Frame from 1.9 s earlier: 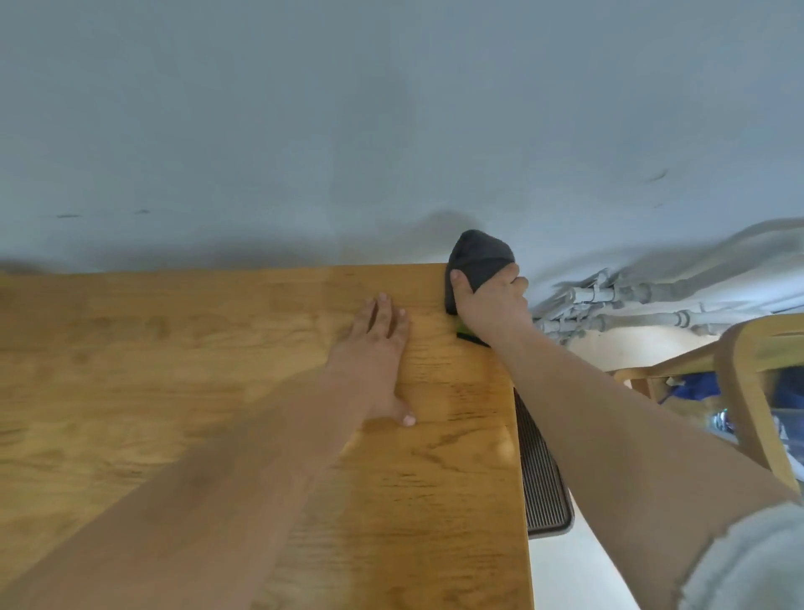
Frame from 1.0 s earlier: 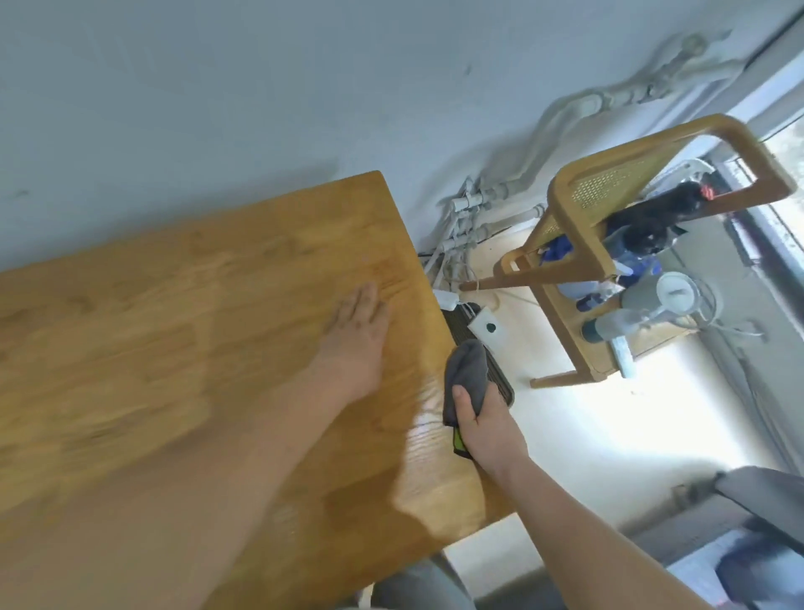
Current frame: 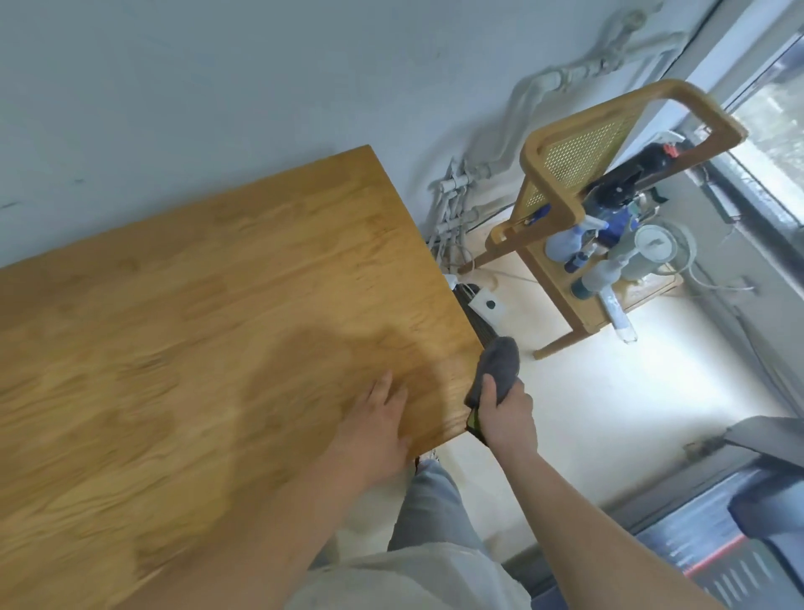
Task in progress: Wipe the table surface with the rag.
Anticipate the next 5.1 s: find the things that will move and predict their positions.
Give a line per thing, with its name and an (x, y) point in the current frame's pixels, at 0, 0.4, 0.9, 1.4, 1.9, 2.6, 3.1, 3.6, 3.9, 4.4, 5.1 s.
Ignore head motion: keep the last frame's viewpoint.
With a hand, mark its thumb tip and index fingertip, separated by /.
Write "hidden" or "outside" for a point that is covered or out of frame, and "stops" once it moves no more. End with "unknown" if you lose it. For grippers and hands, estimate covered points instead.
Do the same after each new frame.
dark gray and green rag: (495, 371) (404, 455) (420, 448) (295, 510) (129, 600) outside outside outside outside outside outside
left hand: (411, 432)/(403, 380) (263, 537)/(270, 472) (241, 541)/(253, 483) (115, 585)/(136, 526) outside outside outside outside outside outside outside/(19, 555)
right hand: (488, 375)/(504, 383) (385, 454)/(405, 466) (415, 426)/(419, 446) (279, 498)/(303, 525) (124, 579)/(141, 593) outside outside outside outside outside outside

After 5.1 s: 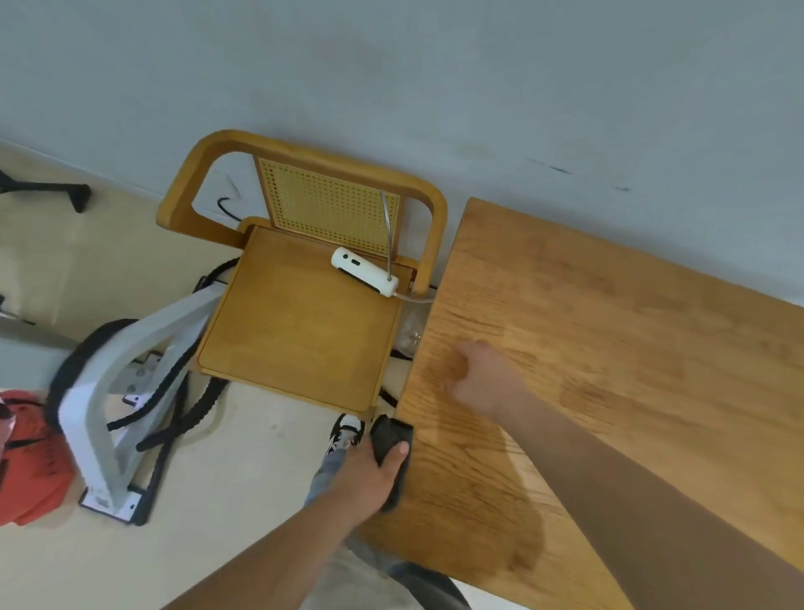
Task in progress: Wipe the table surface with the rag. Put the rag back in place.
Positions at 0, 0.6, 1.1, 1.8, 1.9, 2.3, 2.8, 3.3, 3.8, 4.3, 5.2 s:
dark gray and green rag: (392, 450) (442, 298) (479, 199) (470, 229) (481, 221) (499, 297) (421, 524) outside outside outside outside
left hand: (407, 436)/(387, 442) (452, 324)/(430, 289) (485, 211)/(473, 190) (468, 263)/(475, 227) (480, 254)/(487, 220) (496, 343)/(522, 314) (435, 555)/(435, 537) outside outside outside outside
right hand: (444, 382)/(450, 346) (477, 317)/(488, 239) (465, 319)/(495, 234) (463, 316)/(504, 266) (482, 309)/(496, 304) (506, 384)/(488, 410) (488, 538)/(473, 535) outside outside outside outside

